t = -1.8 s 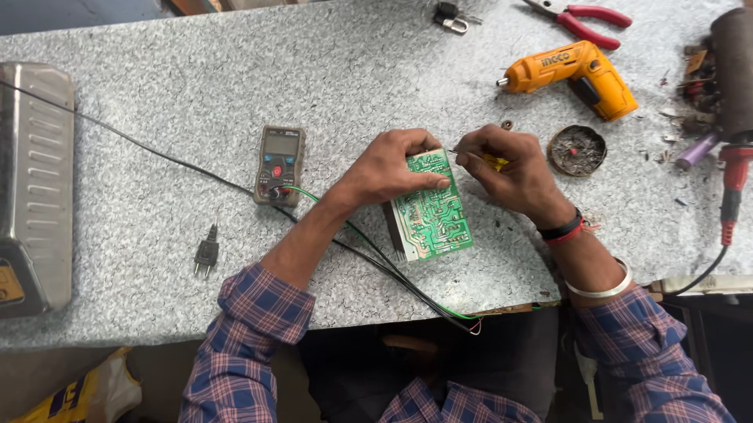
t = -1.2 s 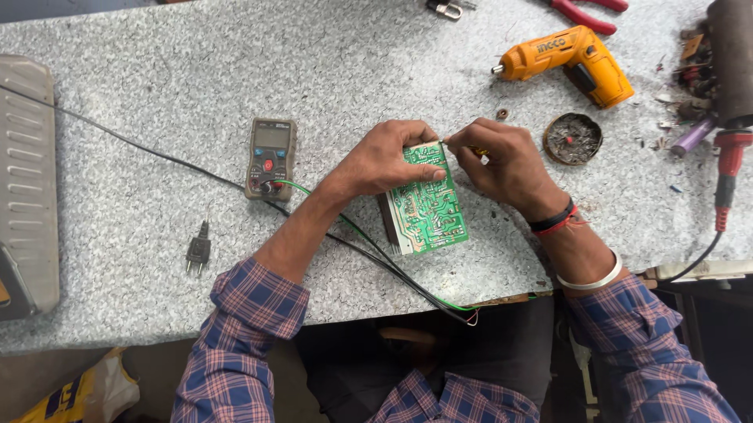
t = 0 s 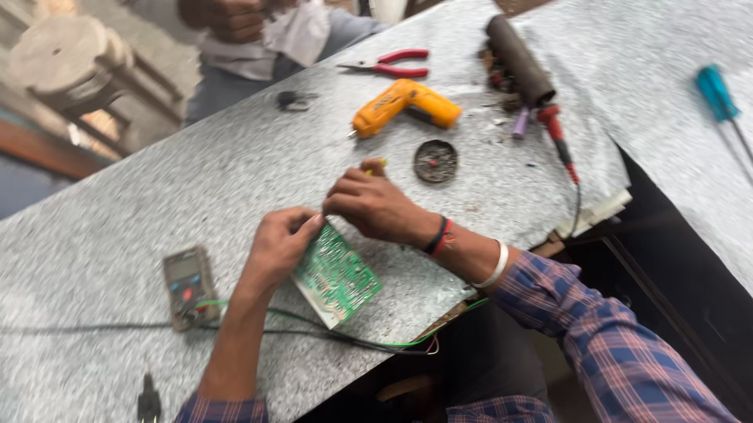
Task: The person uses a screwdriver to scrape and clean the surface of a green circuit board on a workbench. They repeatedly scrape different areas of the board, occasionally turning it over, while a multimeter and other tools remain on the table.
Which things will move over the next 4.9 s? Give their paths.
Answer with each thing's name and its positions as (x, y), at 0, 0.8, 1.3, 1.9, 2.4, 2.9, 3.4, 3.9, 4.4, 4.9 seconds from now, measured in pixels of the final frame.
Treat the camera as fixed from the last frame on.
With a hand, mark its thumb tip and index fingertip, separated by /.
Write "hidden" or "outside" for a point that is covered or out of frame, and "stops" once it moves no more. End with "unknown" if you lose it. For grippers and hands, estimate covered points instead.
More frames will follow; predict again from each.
green circuit board: (335, 276) (325, 278) (327, 281) (325, 285) (342, 280) (346, 272) (347, 271) (350, 264) stops
yellow-handled screwdriver: (360, 182) (340, 186) (357, 179) (358, 190) (366, 185) (371, 188) (377, 184) stops
left hand: (321, 218)/(325, 224) (314, 220)/(318, 222) (315, 221)/(319, 224) (318, 227)/(321, 228) (334, 223)/(336, 226) (334, 217)/(336, 219) (335, 210)/(331, 222) (323, 211)/(334, 219) (335, 208)/(327, 225) (331, 210)/(328, 224)
right hand: (336, 214)/(330, 213) (333, 208)/(341, 164) (338, 196)/(323, 178) (334, 222)/(328, 222) (342, 219)/(341, 216) (346, 213)/(347, 214) (350, 207)/(350, 208) (350, 200)/(350, 199) (351, 210)/(359, 205) (356, 212)/(362, 208)

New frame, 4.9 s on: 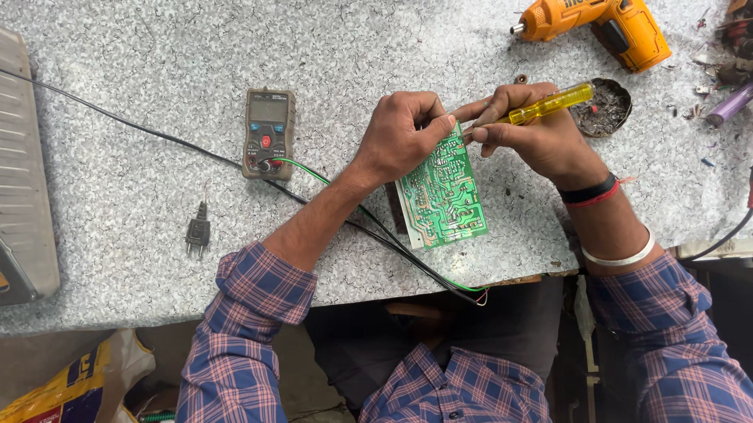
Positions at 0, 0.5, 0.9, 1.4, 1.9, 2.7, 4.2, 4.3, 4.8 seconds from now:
yellow-handled screwdriver: (528, 113) (530, 113) (529, 112) (523, 106) (527, 106) (528, 104) (532, 84) (523, 102) (501, 108)
left hand: (449, 120)/(435, 134) (446, 123)/(438, 134) (449, 125)/(439, 131) (449, 125)/(437, 134) (449, 127)/(439, 132) (444, 117)/(439, 130) (459, 118)/(430, 134) (463, 119)/(428, 134) (441, 123)/(418, 135)
right hand: (477, 134)/(485, 133) (478, 131)/(485, 130) (478, 122)/(490, 122) (473, 120)/(484, 123) (479, 119)/(489, 120) (482, 118)/(494, 118) (489, 93)/(479, 100) (484, 103)/(470, 105) (460, 125)/(449, 120)

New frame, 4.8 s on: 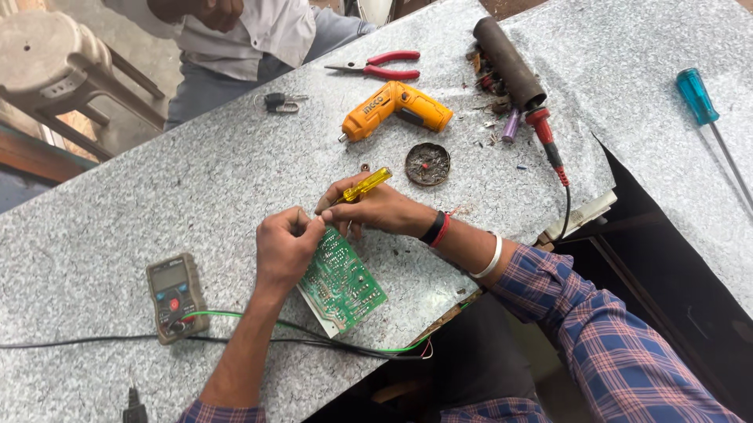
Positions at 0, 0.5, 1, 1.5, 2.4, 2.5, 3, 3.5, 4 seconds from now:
green circuit board: (339, 280) (324, 288) (325, 273) (327, 262) (338, 277) (338, 276) (338, 275) (339, 273) (344, 271)
left hand: (320, 220)/(308, 236) (296, 220)/(302, 225) (272, 212)/(271, 208) (300, 223)/(297, 222) (318, 228)/(305, 244) (318, 228)/(306, 244) (319, 228)/(308, 242) (319, 227)/(309, 242) (318, 223)/(317, 225)
right hand: (329, 217)/(322, 216) (320, 229)/(312, 223) (327, 211)/(319, 209) (332, 208)/(322, 199) (336, 212)/(320, 210) (338, 212)/(321, 211) stops

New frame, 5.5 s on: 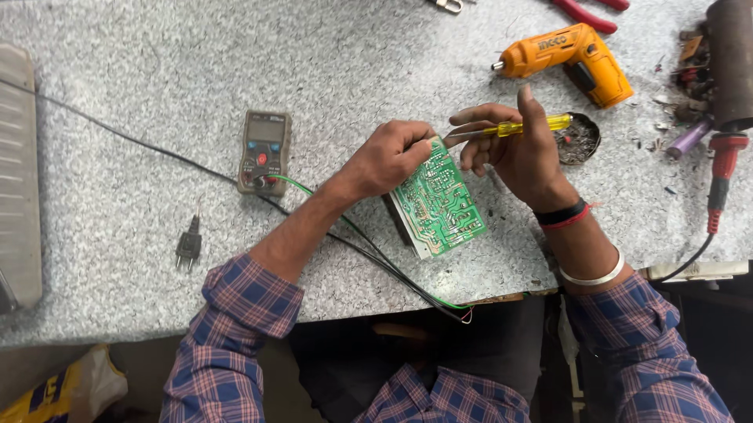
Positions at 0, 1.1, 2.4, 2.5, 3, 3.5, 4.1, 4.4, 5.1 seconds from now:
green circuit board: (435, 200) (439, 202) (450, 151) (449, 150) (451, 150) (456, 151) (452, 155) (448, 148) (474, 133)
yellow-handled screwdriver: (508, 128) (503, 145) (534, 132) (530, 133) (531, 136) (534, 134) (560, 115) (543, 119) (552, 123)
left hand: (430, 145)/(429, 154) (435, 147)/(434, 160) (428, 125)/(438, 123) (427, 125)/(438, 124) (429, 124)/(438, 125) (399, 110)/(435, 124) (419, 119)/(438, 126) (420, 122)/(432, 121) (444, 147)/(441, 137)
right hand: (527, 88)/(454, 122) (499, 128)/(449, 127) (533, 113)/(488, 88) (526, 118)/(480, 93) (523, 123)/(487, 77) (521, 124)/(486, 78) (567, 85)/(524, 78) (520, 95)/(498, 108) (519, 112)/(511, 105)

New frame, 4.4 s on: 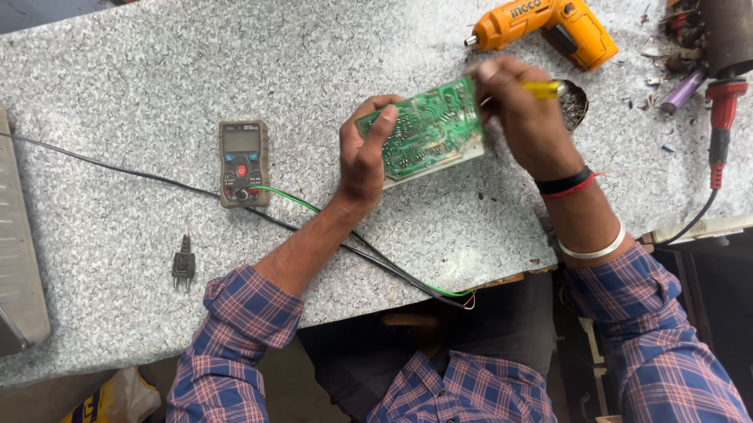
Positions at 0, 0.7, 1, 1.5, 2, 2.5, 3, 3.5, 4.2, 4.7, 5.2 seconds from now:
green circuit board: (424, 133) (445, 115) (451, 110) (443, 160) (449, 163) (454, 172) (458, 183) (397, 204) (405, 143) (390, 171) (393, 175)
yellow-handled screwdriver: (518, 89) (523, 94) (525, 84) (495, 108) (497, 109) (497, 111) (480, 114) (469, 134) (472, 121) (487, 106) (486, 119)
left hand: (390, 110)/(404, 106) (415, 134)/(412, 123) (420, 136)/(417, 122) (422, 129)/(417, 108) (431, 138)/(436, 123) (437, 144)/(437, 139) (430, 142)/(429, 150) (423, 148)/(418, 131) (407, 180)/(406, 88) (440, 195)/(404, 122) (441, 199)/(409, 135)
right hand: (490, 68)/(470, 84) (488, 87)/(480, 80) (496, 66)/(483, 42) (462, 97)/(462, 105) (460, 102)/(463, 107) (454, 114)/(463, 117) (450, 110)/(432, 126) (438, 134)/(448, 167) (438, 119)/(436, 141) (477, 86)/(457, 111) (471, 114)/(456, 133)

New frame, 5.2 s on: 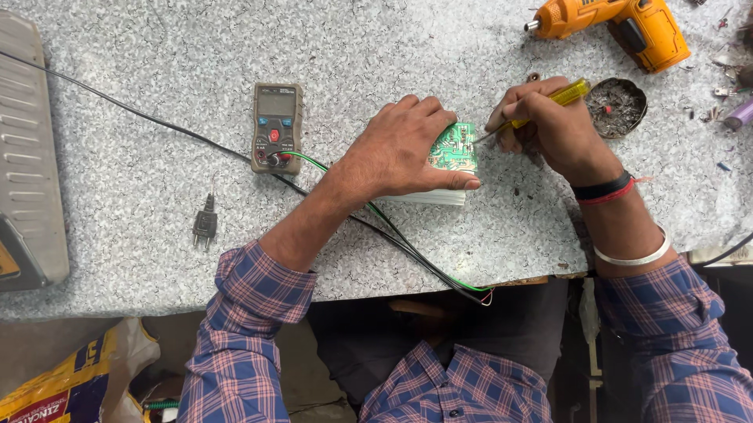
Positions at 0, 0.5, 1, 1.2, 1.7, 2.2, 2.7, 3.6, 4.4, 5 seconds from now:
yellow-handled screwdriver: (533, 113) (531, 113) (529, 115) (528, 115) (524, 108) (524, 120) (520, 125) (511, 131) stops
left hand: (473, 191)/(446, 121) (472, 192)/(448, 124) (471, 192)/(448, 124) (472, 191)/(447, 123) (468, 208)/(461, 137) (465, 206)/(460, 137) (464, 216)/(459, 145) (459, 230)/(460, 159) (457, 229)/(459, 155) (456, 228)/(456, 153)
right hand: (517, 106)/(497, 124) (518, 103)/(498, 123) (515, 106)/(495, 127) (516, 107)/(496, 129) (507, 100)/(492, 121) (487, 111)/(472, 131) (485, 124)/(473, 142) (484, 137)/(475, 151) (478, 132)/(471, 146) (476, 135)/(473, 150)

